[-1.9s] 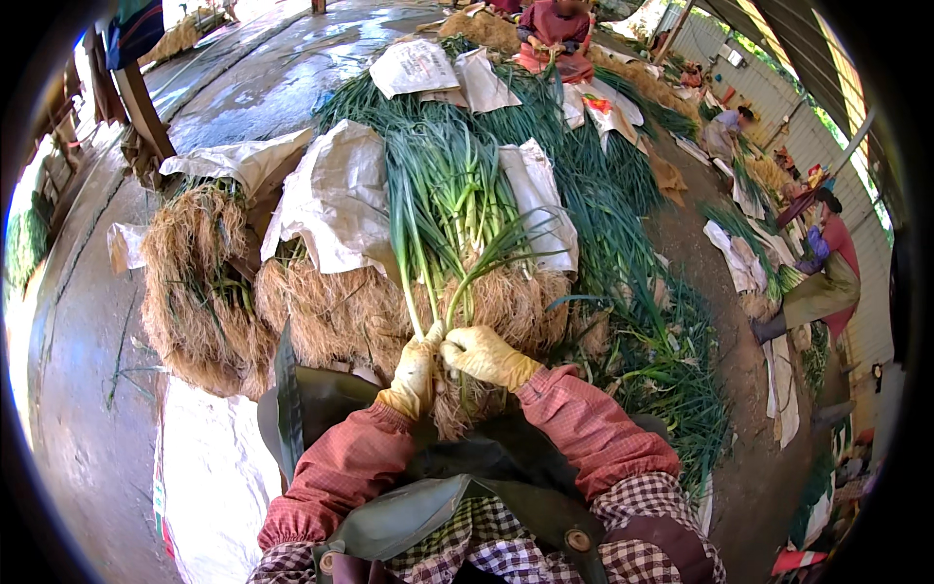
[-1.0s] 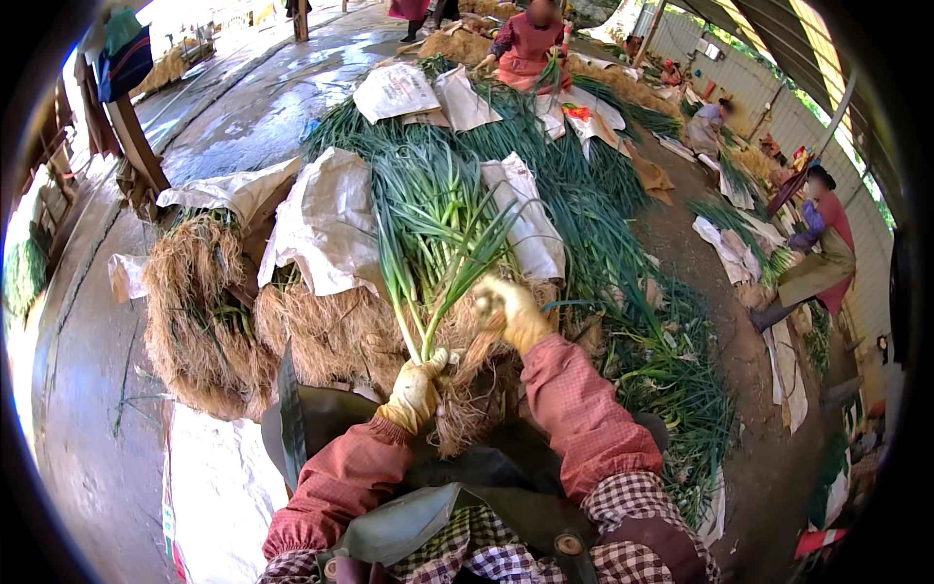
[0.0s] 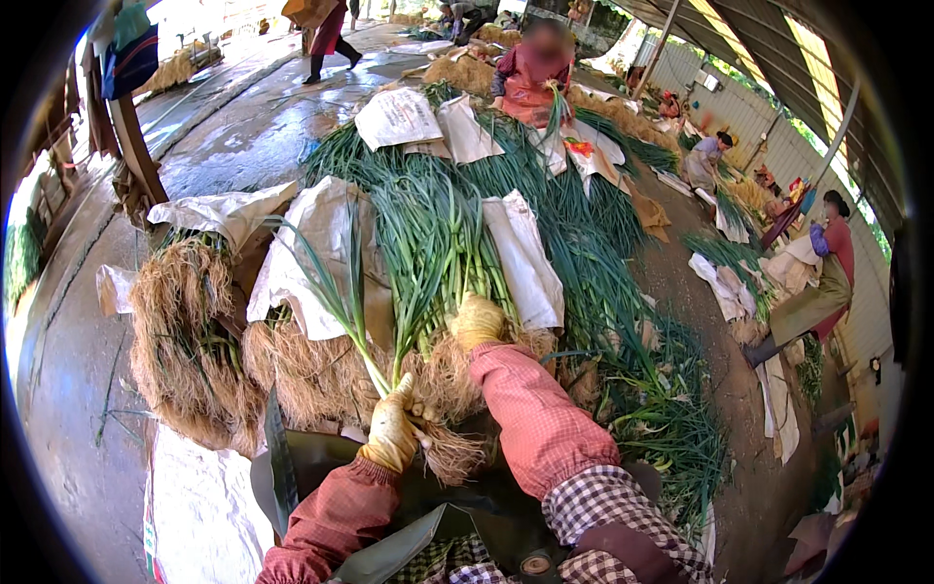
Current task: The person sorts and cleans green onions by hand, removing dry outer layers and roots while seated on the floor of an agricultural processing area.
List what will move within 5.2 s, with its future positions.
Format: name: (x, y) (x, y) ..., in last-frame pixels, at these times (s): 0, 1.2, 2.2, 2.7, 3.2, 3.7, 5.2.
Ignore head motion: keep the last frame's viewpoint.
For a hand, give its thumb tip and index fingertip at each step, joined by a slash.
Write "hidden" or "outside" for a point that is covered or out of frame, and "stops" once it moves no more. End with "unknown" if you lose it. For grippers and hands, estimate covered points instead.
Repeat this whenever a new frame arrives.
bunch of green onions: (374, 350) (399, 360) (425, 359) (415, 369) (425, 366) (440, 383) (420, 362)
left hand: (402, 371)/(409, 398) (426, 396)/(435, 399) (444, 394)/(461, 402) (443, 403)/(446, 410) (469, 428)/(461, 443) (390, 470)/(384, 463) (452, 417)/(447, 411)
right hand: (450, 311)/(469, 302) (628, 339)/(613, 349) (487, 419)/(483, 425) (437, 500)/(448, 501) (497, 240)/(496, 238) (618, 268)/(615, 267) (632, 394)/(620, 395)

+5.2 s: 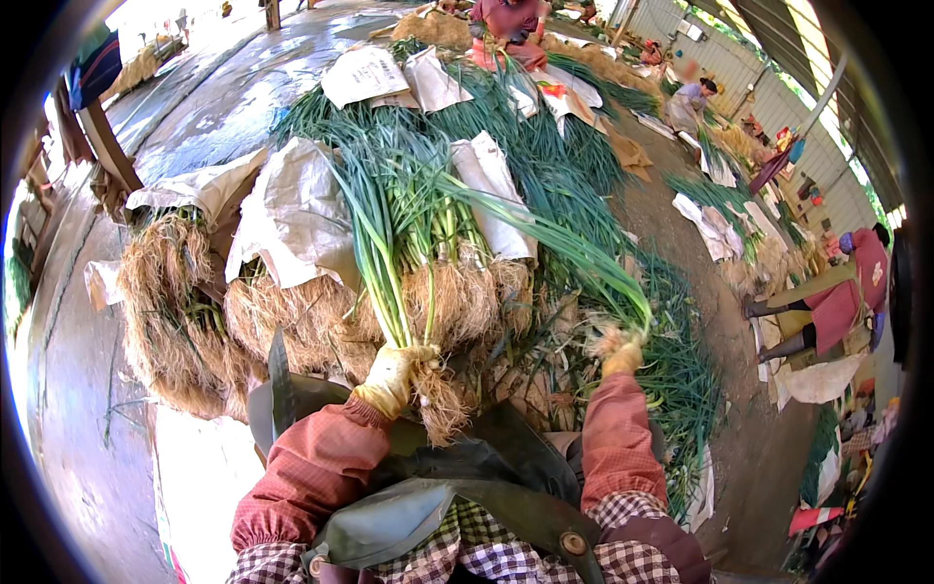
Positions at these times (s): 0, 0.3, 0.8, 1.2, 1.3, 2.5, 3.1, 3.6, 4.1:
bunch of green onions: (388, 299) (400, 299) (390, 304) (390, 299) (385, 298) (375, 294) (364, 295) (338, 285) (376, 287)
left hand: (424, 352)/(419, 347) (436, 366)/(434, 354) (424, 372)/(416, 360) (421, 370)/(415, 362) (420, 369)/(416, 362) (410, 348)/(410, 359) (403, 351)/(403, 351) (386, 329)/(391, 323) (418, 341)/(423, 337)
right hand: (613, 326)/(601, 327) (444, 321)/(448, 327) (416, 311)/(437, 318) (433, 310)/(439, 310) (432, 309)/(436, 309) (432, 380)/(433, 380) (399, 331)/(406, 332) (425, 268)/(439, 273) (424, 330)/(415, 340)

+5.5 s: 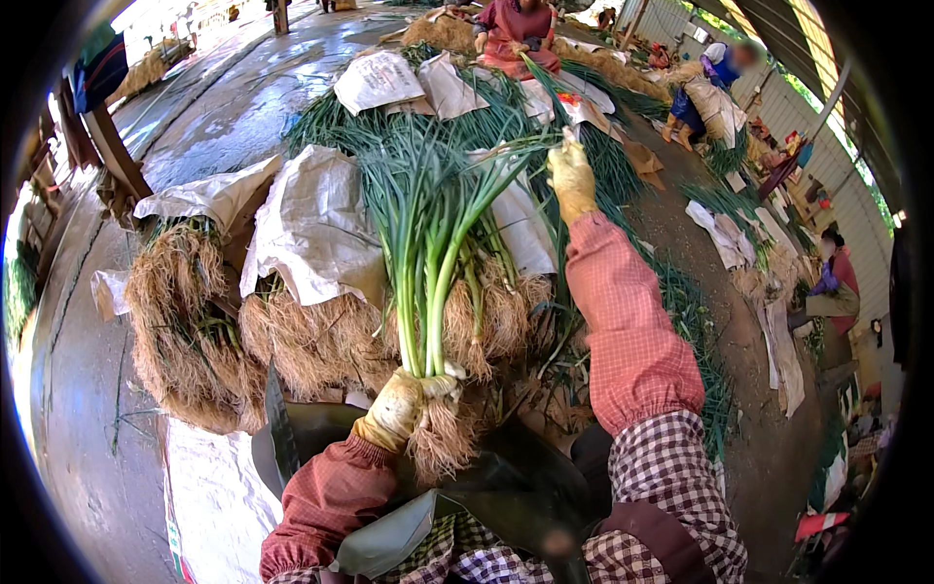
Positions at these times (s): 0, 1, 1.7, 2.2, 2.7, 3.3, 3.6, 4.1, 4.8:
bunch of green onions: (422, 307) (410, 313) (408, 302) (405, 313) (390, 314) (407, 314) (402, 320) (400, 321) (411, 310)
left hand: (452, 384)/(457, 373) (433, 373)/(442, 368) (451, 372)/(454, 360) (449, 370)/(452, 366) (437, 377)/(435, 366) (450, 369)/(454, 364) (443, 381)/(444, 377) (441, 375)/(442, 371) (453, 358)/(454, 357)
right hand: (556, 157)/(553, 152) (449, 369)/(459, 375) (510, 283)/(519, 276) (452, 311)/(451, 312) (498, 332)/(502, 335) (470, 312)/(467, 322) (453, 359)/(465, 363) (470, 386)/(469, 378) (498, 424)/(499, 418)

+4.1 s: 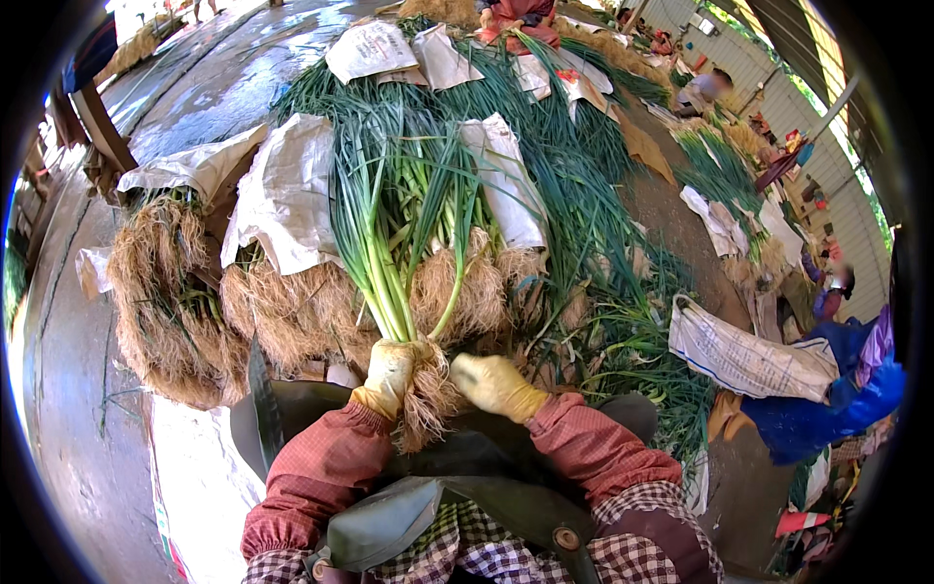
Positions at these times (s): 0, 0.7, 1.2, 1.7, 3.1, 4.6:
bunch of green onions: (387, 289) (399, 278) (389, 284) (360, 271) (370, 272) (387, 290)
left hand: (428, 347)/(429, 342) (441, 329)/(442, 328) (430, 350)/(434, 346) (401, 331)/(399, 316) (418, 327)/(419, 324) (413, 356)/(420, 351)
right hand: (457, 358)/(456, 350) (485, 399)/(486, 393) (439, 321)/(434, 317) (483, 225)/(500, 223) (426, 317)/(430, 315) (435, 289)/(415, 297)

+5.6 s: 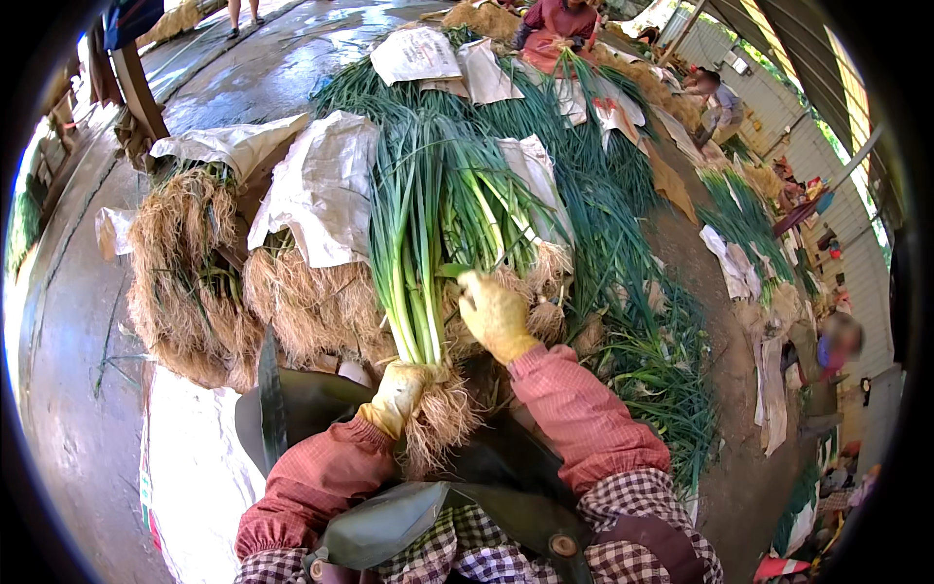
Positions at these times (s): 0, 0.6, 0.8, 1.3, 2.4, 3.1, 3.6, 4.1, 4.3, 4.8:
bunch of green onions: (413, 304) (424, 297) (434, 293) (443, 310) (409, 305) (386, 310) (307, 375) (291, 399) (277, 398) (505, 312)
left hand: (443, 373)/(446, 370) (444, 359)/(453, 345) (445, 363)/(462, 346) (450, 370)/(452, 369) (431, 371)/(438, 369) (400, 382)/(412, 382) (248, 539)/(244, 516) (280, 545)/(278, 513) (284, 511)/(295, 472) (503, 386)/(510, 391)
right hand: (465, 302)/(471, 281) (589, 366)/(593, 368) (511, 334)/(510, 325) (447, 313)/(436, 330) (443, 335)/(435, 344) (386, 351)/(385, 359) (500, 159)/(480, 156) (645, 285)/(645, 274) (506, 385)/(484, 356) (565, 241)/(536, 218)

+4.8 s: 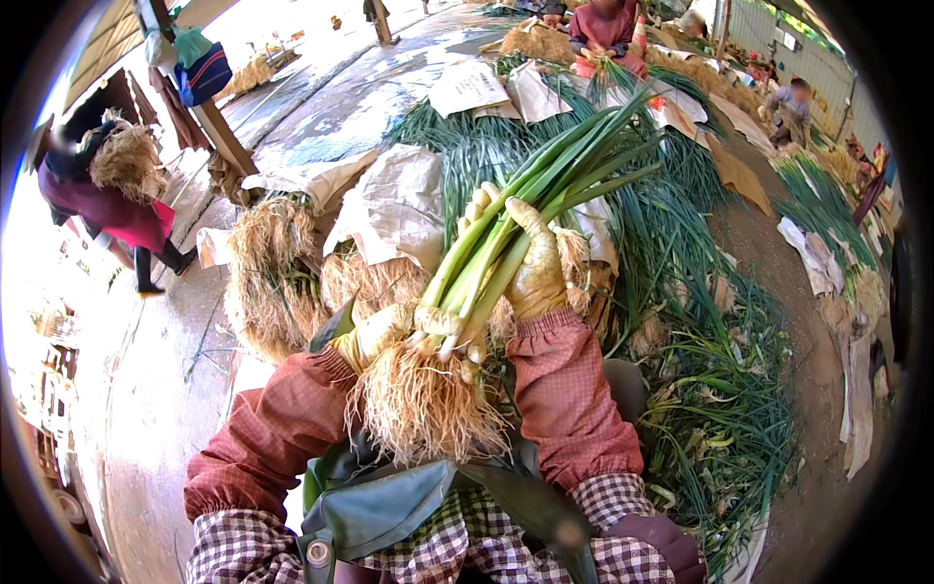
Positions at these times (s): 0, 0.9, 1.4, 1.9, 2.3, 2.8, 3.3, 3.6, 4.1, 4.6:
bunch of green onions: (479, 270) (524, 261) (432, 256) (395, 264) (242, 273) (230, 464) (263, 479) (246, 437) stops
left hand: (453, 318)/(477, 335) (400, 279)/(396, 236) (370, 319)/(377, 301) (338, 327)/(340, 311) (175, 315)/(188, 315) (276, 485)/(277, 492) (307, 508)/(303, 514) (374, 510)/(373, 510) (312, 480)/(314, 481) (261, 344)/(262, 345)
right hand: (516, 203)/(496, 191) (540, 233)/(533, 233) (639, 255)/(608, 252) (524, 259)/(511, 261) (597, 264)/(600, 250) (607, 267)/(596, 264) (686, 273)/(687, 281) (618, 429)/(621, 430) (574, 450)/(581, 443) (587, 450)/(595, 435)

